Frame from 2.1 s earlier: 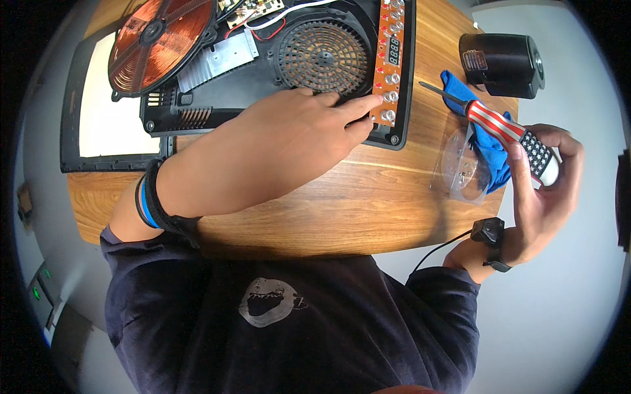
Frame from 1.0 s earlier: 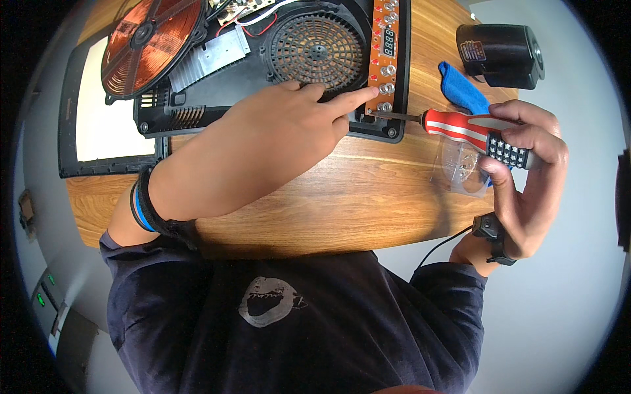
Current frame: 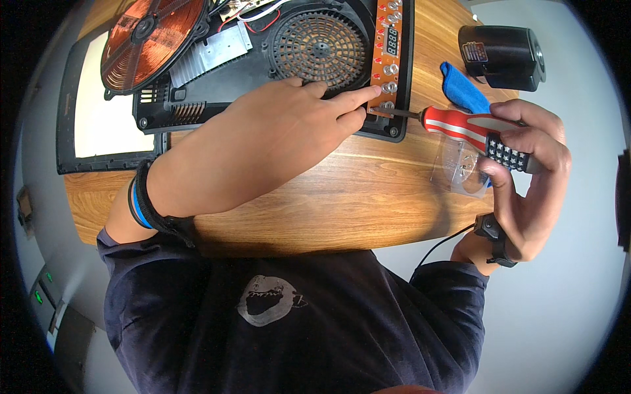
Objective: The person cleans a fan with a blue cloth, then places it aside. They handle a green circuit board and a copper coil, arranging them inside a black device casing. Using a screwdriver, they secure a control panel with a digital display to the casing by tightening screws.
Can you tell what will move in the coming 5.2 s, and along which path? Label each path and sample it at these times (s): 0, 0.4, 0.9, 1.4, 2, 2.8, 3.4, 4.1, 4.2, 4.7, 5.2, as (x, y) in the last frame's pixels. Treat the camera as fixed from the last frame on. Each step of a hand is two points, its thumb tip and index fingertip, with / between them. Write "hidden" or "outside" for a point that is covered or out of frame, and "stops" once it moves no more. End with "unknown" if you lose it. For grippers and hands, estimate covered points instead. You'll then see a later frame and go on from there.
stars-and-stripes screwdriver: (458, 125) (456, 126) (453, 127) (455, 126) (459, 125) (465, 123) (403, 105) (396, 102) stops
left hand: (311, 129)/(345, 108) (310, 127)/(347, 106) (311, 126)/(347, 105) (310, 126)/(349, 104) (314, 127)/(362, 108) (309, 143)/(368, 111) (310, 135)/(356, 103) (316, 142)/(350, 110) (316, 143)/(350, 110) (309, 147)/(349, 113) (308, 147)/(348, 112)
right hand: (468, 158)/(508, 133) (466, 159)/(504, 132) (462, 161)/(498, 131) (466, 160)/(502, 129) (468, 161)/(513, 117) (456, 141)/(481, 153) (412, 123)/(420, 103) (450, 156)/(458, 146) (449, 156)/(457, 149) (457, 155)/(463, 152) (458, 153)/(464, 150)

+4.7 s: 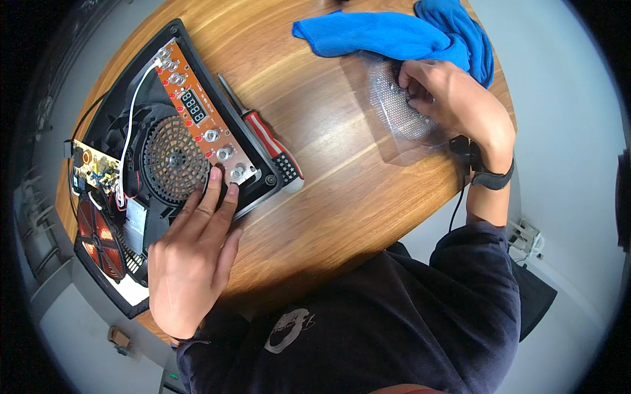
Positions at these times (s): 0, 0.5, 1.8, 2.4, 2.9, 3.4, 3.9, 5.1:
stars-and-stripes screwdriver: (262, 133) (262, 133) (262, 133) (262, 133) (262, 133) (262, 133) (294, 136) (240, 101)
small metal screw: hidden hidden hidden hidden (149, 159) (173, 170) hidden (142, 171)
left hand: (229, 235)/(232, 187) (229, 235)/(231, 186) (245, 226)/(238, 203) (245, 265)/(243, 235) (149, 184)/(145, 138) (171, 177)/(170, 164) (162, 191)/(157, 181) (139, 188)/(132, 174)
right hand: (408, 95)/(413, 86) (408, 92)/(411, 84) (362, 104)/(360, 94) (265, 61)/(256, 49) (163, 159)/(139, 149) (188, 172)/(167, 153) (314, 148)/(289, 102) (260, 122)/(242, 81)

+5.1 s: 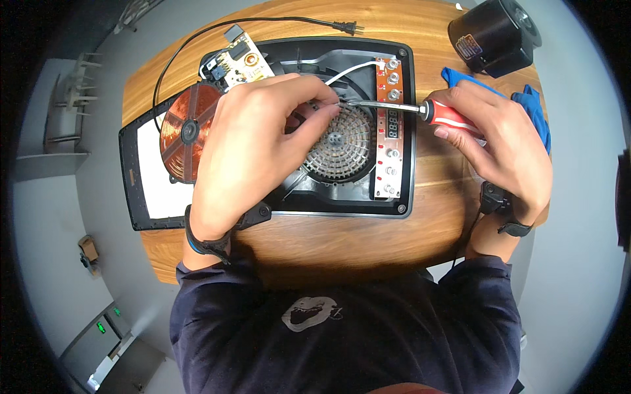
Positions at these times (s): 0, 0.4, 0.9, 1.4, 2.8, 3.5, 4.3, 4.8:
stars-and-stripes screwdriver: (446, 115) (442, 117) (442, 119) (437, 118) (449, 127) (440, 126) (476, 87) (464, 76)
small metal screw: (341, 103) (344, 108) (346, 99) (342, 102) (341, 112) (377, 85) (408, 64) (400, 63)
left hand: (327, 112)/(327, 99) (330, 116)/(329, 102) (335, 109)/(336, 99) (332, 108)/(329, 98) (335, 116)/(332, 104) (329, 123)/(334, 105) (326, 191)/(333, 152) (349, 193)/(380, 142)
right hand: (443, 132)/(441, 104) (440, 136)/(438, 107) (436, 137)/(432, 108) (436, 137)/(439, 109) (459, 149)/(448, 113) (452, 148)/(444, 114) (484, 97)/(482, 77) (478, 87)/(469, 62)

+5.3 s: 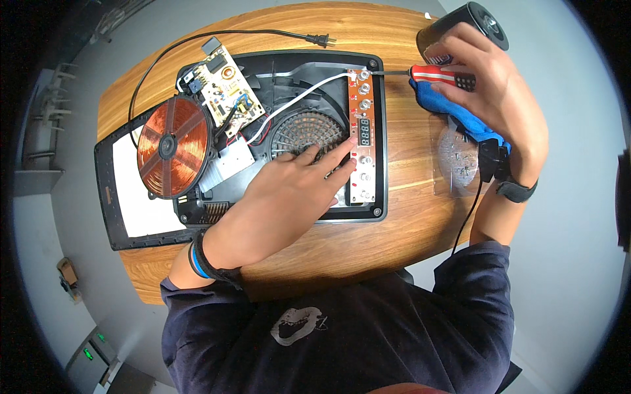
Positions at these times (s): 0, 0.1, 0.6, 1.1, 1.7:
stars-and-stripes screwdriver: (430, 74) (425, 67) (393, 41) (397, 40) (410, 43)
right hand: (440, 78)/(433, 54) (435, 66)/(433, 40) (388, 23)/outside (402, 18)/(403, 6) (421, 27)/(421, 9)

